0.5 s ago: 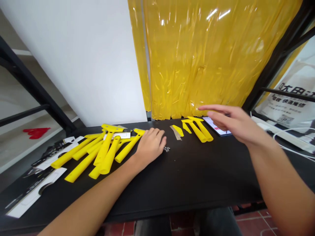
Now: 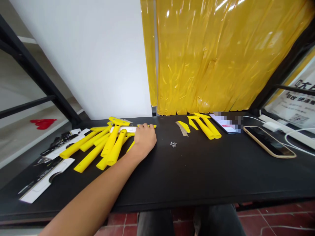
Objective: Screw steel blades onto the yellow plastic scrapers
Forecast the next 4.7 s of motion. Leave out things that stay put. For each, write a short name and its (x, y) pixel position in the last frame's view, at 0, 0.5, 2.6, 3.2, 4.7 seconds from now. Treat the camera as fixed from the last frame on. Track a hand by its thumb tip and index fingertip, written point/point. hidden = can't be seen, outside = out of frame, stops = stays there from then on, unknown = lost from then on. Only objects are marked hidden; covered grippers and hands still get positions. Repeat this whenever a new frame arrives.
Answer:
yellow plastic scraper: (134, 143) (139, 135) (159, 140) (158, 144) (159, 147)
small screwdriver: hidden (251, 116) (192, 117) (189, 123) (189, 122)
steel scraper blade: hidden hidden (158, 116) (161, 118) (165, 121)
small yellow clamp plate: hidden hidden (160, 119) (162, 122) (166, 125)
left hand: (152, 132)/(149, 130) (147, 132)/(149, 129) (167, 124)/(165, 126) (169, 127)/(165, 132) (171, 130)/(167, 136)

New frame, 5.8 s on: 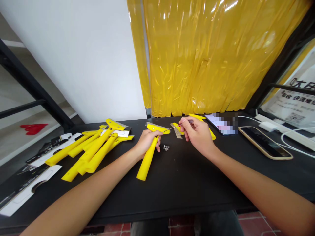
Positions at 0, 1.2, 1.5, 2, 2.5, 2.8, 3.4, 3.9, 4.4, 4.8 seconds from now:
small screwdriver: (183, 125) (180, 129) (180, 129) (181, 131) stops
right hand: (182, 120)/(179, 125) (181, 121)/(185, 127) (183, 121)/(183, 124) (179, 128)/(175, 123) (182, 132)/(174, 116) (181, 130)/(173, 117) (180, 131)/(173, 120) (180, 131)/(174, 119) (178, 130)/(173, 127) (178, 129)/(175, 124)

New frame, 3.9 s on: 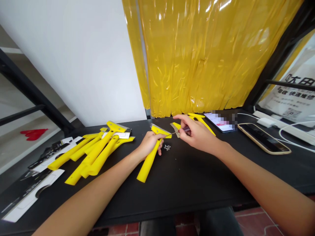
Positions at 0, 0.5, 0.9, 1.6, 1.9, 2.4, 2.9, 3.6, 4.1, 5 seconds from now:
small screwdriver: (181, 131) (180, 132) (180, 131) (180, 132) (181, 132) (181, 132) (180, 132) (180, 133) (180, 132) (184, 120)
right hand: (180, 131)/(174, 119) (178, 129)/(173, 127) (178, 129)/(174, 123) (178, 131)/(173, 126) (178, 131)/(173, 124) (178, 129)/(174, 126) (179, 128)/(175, 127) (178, 132)/(172, 125) (178, 129)/(173, 125) (188, 115)/(187, 117)

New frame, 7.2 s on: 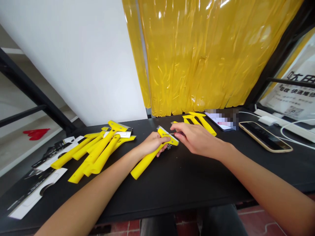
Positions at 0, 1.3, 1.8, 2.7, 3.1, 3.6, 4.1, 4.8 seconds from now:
right hand: (177, 135)/(171, 130) (180, 131)/(173, 120) (177, 130)/(174, 124) (179, 131)/(173, 123) (177, 132)/(172, 122) (179, 130)/(174, 124) (179, 129)/(174, 122) (177, 132)/(172, 126)

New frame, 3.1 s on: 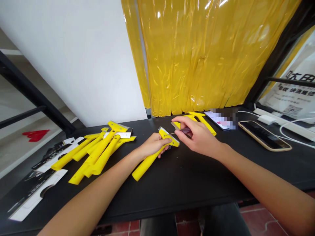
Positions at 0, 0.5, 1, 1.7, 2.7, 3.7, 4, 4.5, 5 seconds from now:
yellow plastic scraper: (150, 157) (151, 157) (150, 157) (152, 157) (153, 155) (152, 153) (152, 153) (151, 153) (148, 149)
steel scraper blade: (169, 132) (169, 133) (170, 134) (172, 136) (173, 135) (175, 133) (177, 135) (178, 128) (176, 128)
small yellow clamp plate: (169, 136) (169, 137) (169, 138) (169, 138) (170, 137) (170, 134) (171, 135) (171, 136) (164, 130)
left hand: (174, 140)/(169, 148) (174, 140)/(168, 148) (174, 140)/(168, 149) (173, 138)/(169, 144) (166, 129)/(168, 134) (166, 131)/(167, 133) (166, 131)/(168, 134) (168, 133)/(168, 135) (163, 129)/(163, 132)
right hand: (177, 133)/(172, 122) (179, 130)/(174, 124) (179, 129)/(174, 122) (177, 132)/(172, 127) (178, 130)/(173, 127) (180, 126)/(184, 132) (178, 136)/(180, 139) (183, 126)/(185, 130) (179, 130)/(181, 129)

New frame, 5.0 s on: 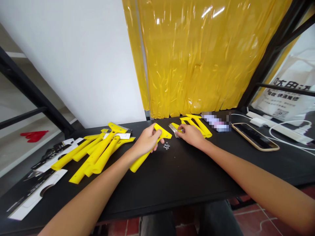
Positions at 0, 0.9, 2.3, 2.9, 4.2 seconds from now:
yellow plastic scraper: (147, 149) (149, 143) (145, 142) (146, 134) (199, 125)
small yellow clamp plate: (163, 131) (169, 138) (188, 123) (181, 127) (181, 127)
left hand: (162, 130)/(161, 133) (166, 141)/(166, 135) (161, 138)/(163, 137) (156, 129)/(159, 126) (125, 133)/(118, 133)
right hand: (177, 132)/(178, 130) (171, 145)/(167, 133) (190, 129)/(188, 117) (182, 125)/(178, 116) (196, 125)/(200, 125)

